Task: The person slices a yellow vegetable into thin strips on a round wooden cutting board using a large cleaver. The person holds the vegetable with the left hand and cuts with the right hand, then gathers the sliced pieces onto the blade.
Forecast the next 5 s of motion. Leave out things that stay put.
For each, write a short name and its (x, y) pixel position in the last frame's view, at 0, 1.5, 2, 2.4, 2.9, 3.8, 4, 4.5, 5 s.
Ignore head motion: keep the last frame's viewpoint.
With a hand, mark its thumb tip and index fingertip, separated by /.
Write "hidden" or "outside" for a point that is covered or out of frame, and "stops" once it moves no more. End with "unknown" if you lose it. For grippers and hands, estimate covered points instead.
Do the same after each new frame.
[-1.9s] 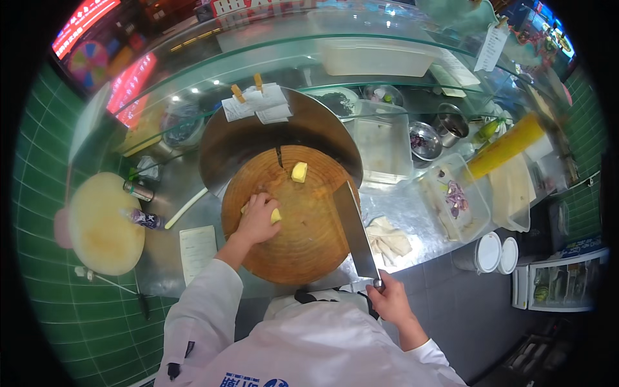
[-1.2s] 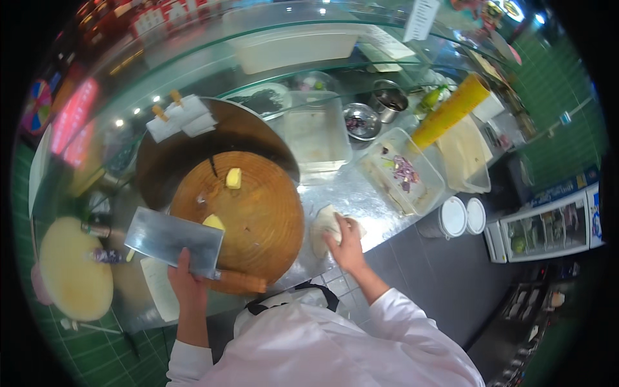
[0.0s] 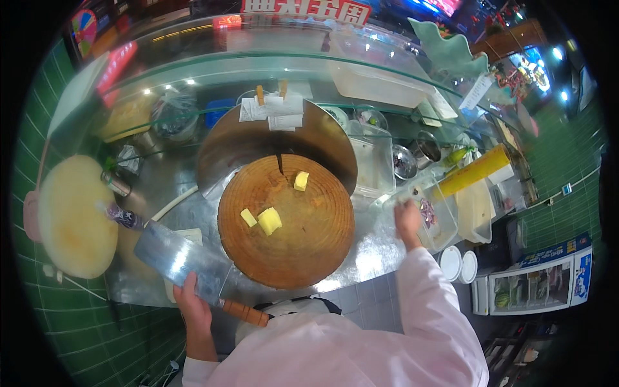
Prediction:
large steel cleaver: (188, 265) (318, 224) (331, 233) (325, 228) (317, 228) (308, 256) (309, 258) (316, 254) (318, 254)
beige wiping cloth: (407, 206) (399, 221) stops
left hand: (191, 274)/(186, 260) (284, 243)/(268, 222) (273, 236)/(265, 203) (280, 232)/(271, 206) (275, 238)/(269, 209) (276, 236)/(269, 210) (276, 236)/(270, 208) (277, 237)/(275, 209) (266, 240)/(265, 212)
right hand: (395, 205)/(402, 206) (345, 272)/(342, 244) (349, 289)/(349, 265) (345, 280)/(343, 257) (342, 279)/(336, 256) (331, 309)/(327, 285) (332, 310)/(326, 286) (335, 309)/(332, 286) (337, 306)/(332, 284)

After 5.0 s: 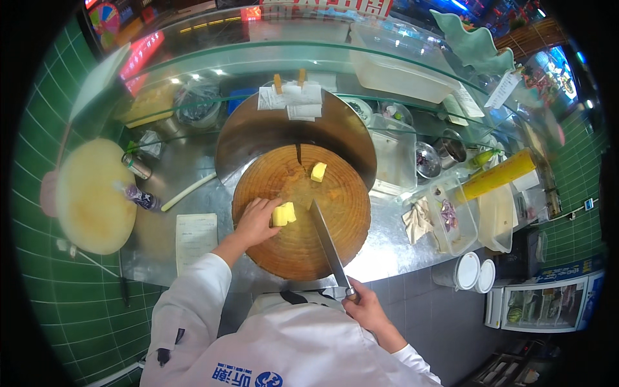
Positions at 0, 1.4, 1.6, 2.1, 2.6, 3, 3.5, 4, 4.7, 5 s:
large steel cleaver: (329, 247) (327, 246) (326, 242) (315, 228) (313, 228) (336, 229) (350, 244) (362, 253) (353, 255) (349, 260)
small flat yellow vegetable piece: (260, 204) (260, 204) (260, 204) (260, 204) (260, 204) (263, 215) (306, 231) (330, 244) (336, 253) (336, 254)
left hand: (279, 228)/(280, 200) (292, 238)/(291, 205) (290, 233)/(287, 199) (287, 226)/(281, 211) (288, 244)/(282, 211) (261, 222)/(261, 205) (302, 243)/(293, 233) (320, 252)/(322, 241) (319, 281)/(329, 256) (319, 287)/(329, 258)
right hand: (343, 302)/(341, 278) (344, 301)/(343, 277) (342, 299)/(341, 274) (335, 285)/(331, 260) (333, 283)/(330, 259) (353, 286)/(350, 262) (364, 303)/(363, 279) (377, 289)/(373, 292) (365, 292)/(375, 268) (362, 297)/(372, 272)

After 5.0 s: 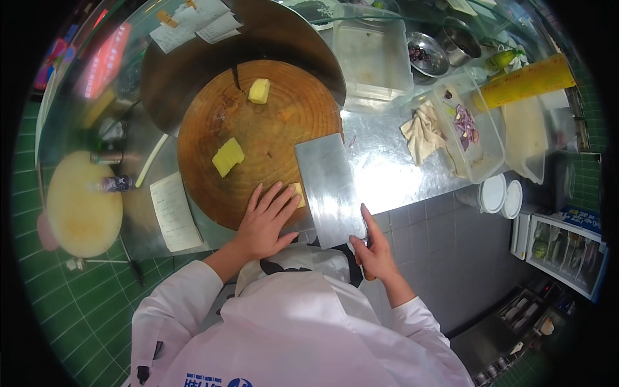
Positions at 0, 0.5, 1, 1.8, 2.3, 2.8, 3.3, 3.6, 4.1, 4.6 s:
large steel cleaver: (332, 193) (329, 196) (328, 195) (323, 175) (326, 187) (324, 176) (329, 187) (324, 175) (323, 177) (321, 171)
right hand: (351, 241)/(363, 206) (350, 244)/(361, 210) (350, 243)/(360, 209) (345, 224)/(355, 189) (349, 235)/(360, 200) (346, 225)/(358, 189) (348, 236)/(360, 202) (347, 224)/(357, 189) (343, 226)/(356, 191) (342, 222)/(354, 187)

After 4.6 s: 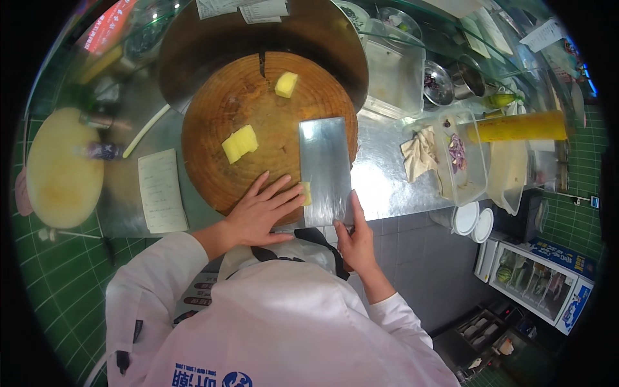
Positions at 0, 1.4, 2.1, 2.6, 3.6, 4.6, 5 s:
large steel cleaver: (325, 174) (323, 166) (327, 166) (346, 173) (332, 192) (329, 181) (326, 173)
left hand: (291, 237)/(304, 197) (306, 199)/(300, 184) (224, 144)/(220, 136) (298, 209)/(305, 189) (296, 232)/(308, 194) unknown
right hand: (337, 225)/(354, 194) (333, 214)/(351, 184) (339, 214)/(355, 183) (358, 218)/(372, 189) (348, 238)/(361, 208) (347, 227)/(359, 195) (345, 219)/(357, 187)

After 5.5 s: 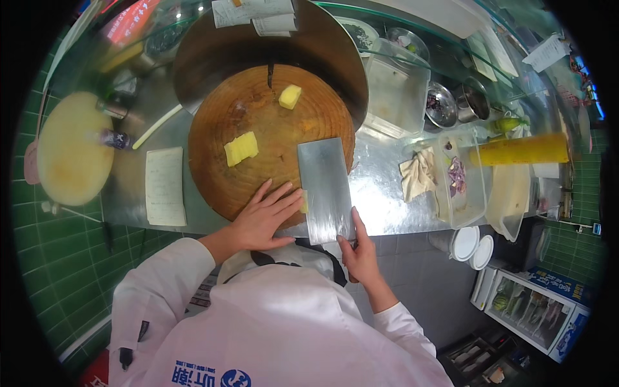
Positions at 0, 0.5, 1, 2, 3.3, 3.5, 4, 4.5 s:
large steel cleaver: (325, 192) (324, 191) (322, 179) (341, 176) (341, 181) (340, 181) (336, 181) (335, 181)
left hand: (290, 239)/(301, 199) (292, 240)/(302, 200) (293, 238)/(302, 197) (303, 200)/(304, 193) (255, 166)/(245, 130) (258, 163)/(249, 128) (262, 162)/(249, 128) (255, 158)/(250, 131)
right hand: (340, 238)/(354, 208) (338, 239)/(356, 208) (336, 225)/(351, 193) (356, 221)/(370, 190) (349, 230)/(369, 201) (346, 231)/(366, 202) stops

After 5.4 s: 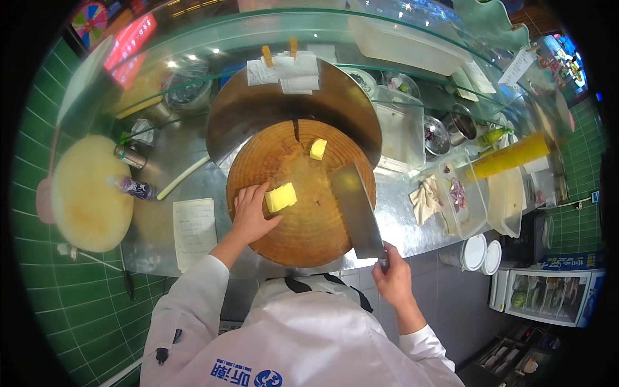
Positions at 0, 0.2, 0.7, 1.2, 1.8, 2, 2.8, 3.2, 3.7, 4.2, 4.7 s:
large steel cleaver: (359, 213) (336, 204) (332, 204) (327, 206) (324, 202) stops
stack of yellow vegetable slices: (280, 197) (281, 197) (285, 192) (292, 190) stops
left hand: (279, 215)/(268, 183) (278, 213)/(270, 183) (283, 209)/(274, 181) (288, 219)/(280, 185) (277, 189)/(288, 184) (278, 190)/(288, 184) (277, 187)/(292, 176) stops
right hand: (377, 264)/(383, 240) (358, 259)/(362, 235) (352, 254)/(355, 233) (347, 265)/(350, 235) (352, 255)/(352, 231) stops

